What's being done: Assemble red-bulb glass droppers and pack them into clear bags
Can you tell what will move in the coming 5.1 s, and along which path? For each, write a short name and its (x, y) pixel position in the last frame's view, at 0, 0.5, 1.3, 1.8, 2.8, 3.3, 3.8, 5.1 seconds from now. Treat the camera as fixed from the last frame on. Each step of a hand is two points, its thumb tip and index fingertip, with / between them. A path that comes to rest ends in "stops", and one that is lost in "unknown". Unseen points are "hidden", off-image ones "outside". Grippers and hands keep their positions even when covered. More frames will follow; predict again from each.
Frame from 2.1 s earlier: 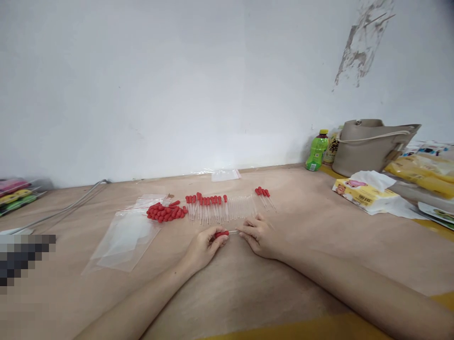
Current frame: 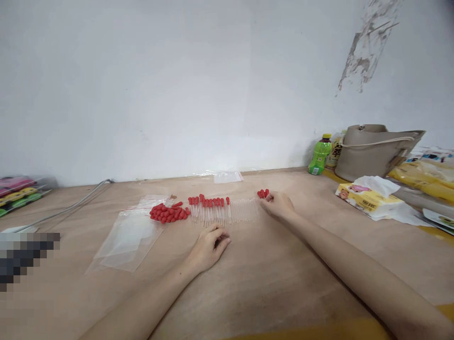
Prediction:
glass dropper tube: hidden (254, 199) (243, 227) (240, 230) (236, 232) (238, 238) stops
red rubber bulb: hidden hidden hidden (219, 231) (224, 232) (225, 239) stops
left hand: (229, 239)/(231, 241) (226, 238)/(229, 236) (187, 187)/(185, 186) (222, 235)/(219, 235) (222, 233)/(225, 230) (227, 241)/(231, 242) (228, 242)/(231, 238) (230, 245)/(232, 241)
right hand: (263, 201)/(266, 205) (257, 201)/(258, 200) (253, 232)/(247, 232) (249, 233)/(247, 234) (246, 234)/(243, 234) (246, 237)/(241, 239) (246, 237)/(242, 238) (247, 238)/(247, 240)

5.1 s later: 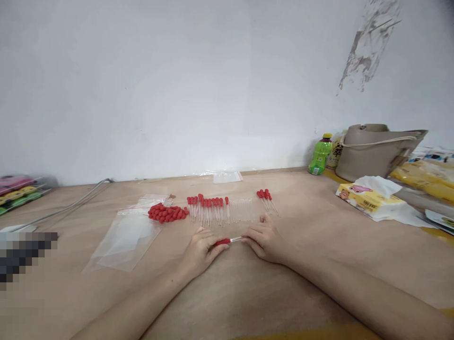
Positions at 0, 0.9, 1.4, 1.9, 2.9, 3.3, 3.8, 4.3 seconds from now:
glass dropper tube: (238, 239) (236, 244) (247, 232) (279, 198) hidden hidden (277, 205) (277, 205)
red rubber bulb: (223, 242) (224, 245) (234, 233) (274, 193) stops
glass dropper tube: hidden hidden hidden hidden hidden (252, 207) (251, 214) (246, 221)
left hand: (228, 245)/(230, 241) (230, 248)/(231, 247) (226, 244)/(227, 223) (226, 244)/(230, 229) (226, 245)/(231, 234) (227, 245)/(231, 235) (183, 212)/(180, 210) (181, 210)/(179, 212)
right hand: (246, 238)/(245, 240) (242, 242)/(249, 251) (250, 229)/(254, 235) (276, 199)/(275, 201) (256, 205)/(260, 210) (254, 206)/(257, 199) (255, 220)/(256, 222) (254, 225)/(256, 227)

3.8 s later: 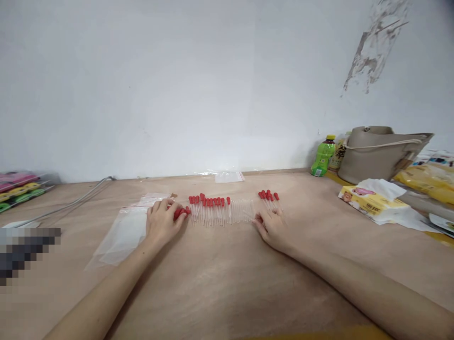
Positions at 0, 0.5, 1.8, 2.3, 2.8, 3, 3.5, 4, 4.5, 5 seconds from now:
glass dropper tube: (253, 214) (247, 221) (237, 233) (236, 236) (239, 242) (239, 242) (238, 245) (263, 214) hidden hidden
red rubber bulb: hidden (179, 211) (225, 234) (223, 235) (227, 243) (227, 243) (227, 245) (253, 207) (275, 195) hidden
left hand: (185, 212)/(182, 210) (182, 210)/(180, 211) (226, 237)/(230, 237) (227, 238)/(229, 239) (231, 246)/(234, 246) (231, 247)/(234, 245) (230, 248)/(233, 247) (225, 242)/(227, 227) (227, 243)/(229, 235) (227, 242)/(230, 236)
right hand: (257, 220)/(258, 223) (256, 226)/(258, 228) (249, 238)/(244, 238) (246, 241)/(240, 241) (248, 241)/(242, 242) (247, 241)/(242, 243) (242, 243)/(243, 248) (264, 214)/(264, 222) (276, 201)/(279, 204) (257, 206)/(260, 212)

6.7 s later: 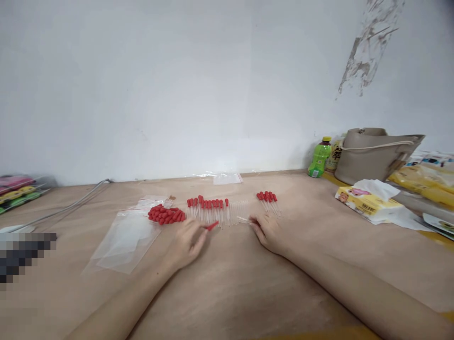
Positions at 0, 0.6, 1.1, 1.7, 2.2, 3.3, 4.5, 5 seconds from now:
glass dropper tube: (244, 220) (236, 232) (233, 238) (235, 235) (235, 240) (277, 193) hidden hidden
red rubber bulb: (212, 226) (221, 236) (221, 236) (221, 237) (221, 242) (272, 186) (274, 197) (274, 197)
left hand: (204, 230)/(209, 226) (222, 236)/(225, 238) (224, 238)/(226, 240) (224, 240)/(227, 235) (226, 245)/(228, 242) (224, 243)/(228, 233) (223, 238)/(224, 234) (184, 218)/(182, 216)
right hand: (254, 224)/(250, 223) (246, 236)/(242, 235) (242, 240)/(240, 242) (243, 234)/(241, 235) (243, 238)/(241, 242) (277, 195)/(279, 201) (249, 210)/(252, 211) (250, 208)/(252, 211)

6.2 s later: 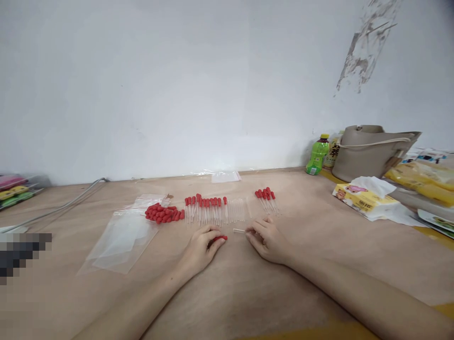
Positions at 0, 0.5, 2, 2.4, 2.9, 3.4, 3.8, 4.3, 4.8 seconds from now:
glass dropper tube: (240, 230) (236, 236) (236, 245) (269, 195) hidden hidden hidden hidden hidden
red rubber bulb: (221, 238) (222, 235) (224, 245) (264, 188) hidden hidden hidden hidden hidden
glass dropper tube: hidden hidden hidden hidden hidden (246, 203) (241, 218) (243, 219) (232, 231)
red rubber bulb: hidden hidden hidden hidden hidden hidden (181, 213) (218, 239) (218, 232)
left hand: (224, 238)/(228, 240) (225, 238)/(228, 239) (227, 247)/(231, 242) (226, 245)/(228, 238) (227, 245)/(229, 241) (187, 216)/(185, 215) (184, 215)/(183, 218) (212, 245)/(218, 241) (220, 233)/(221, 234)
right hand: (251, 235)/(248, 236) (244, 240)/(242, 242) (241, 247)/(243, 251) (267, 193)/(270, 201) (254, 200)/(257, 205) (251, 204)/(253, 205) (252, 222)/(252, 225) (254, 222)/(250, 222) (245, 235)/(236, 232)

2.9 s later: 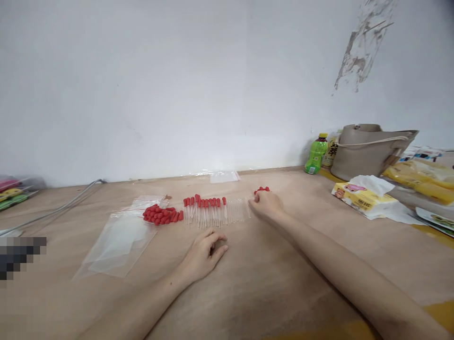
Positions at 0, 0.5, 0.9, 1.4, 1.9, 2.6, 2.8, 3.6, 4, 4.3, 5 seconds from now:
glass dropper tube: hidden (245, 203) (240, 219) (242, 219) (231, 232) (232, 239) (234, 234) (233, 239) (232, 237) (255, 206) (255, 202)
red rubber bulb: hidden hidden (179, 214) (217, 241) (217, 233) (221, 242) (222, 236) (220, 240) (219, 238) (246, 198) (252, 195)
left hand: (226, 246)/(229, 242) (185, 217)/(183, 216) (183, 216)/(181, 219) (211, 247)/(218, 242) (219, 235)/(221, 235) (225, 245)/(228, 245) (223, 241)/(228, 235) (226, 244)/(228, 241) (224, 244)/(226, 236) (221, 240)/(223, 230) (223, 243)/(219, 246)
right hand: (253, 200)/(257, 205) (250, 204)/(252, 205) (251, 222)/(251, 225) (253, 222)/(249, 223) (244, 236)/(235, 232) (244, 238)/(237, 240) (243, 237)/(237, 235) (240, 238)/(240, 243) (239, 239)/(239, 241) (257, 209)/(259, 216) (257, 199)/(259, 201)

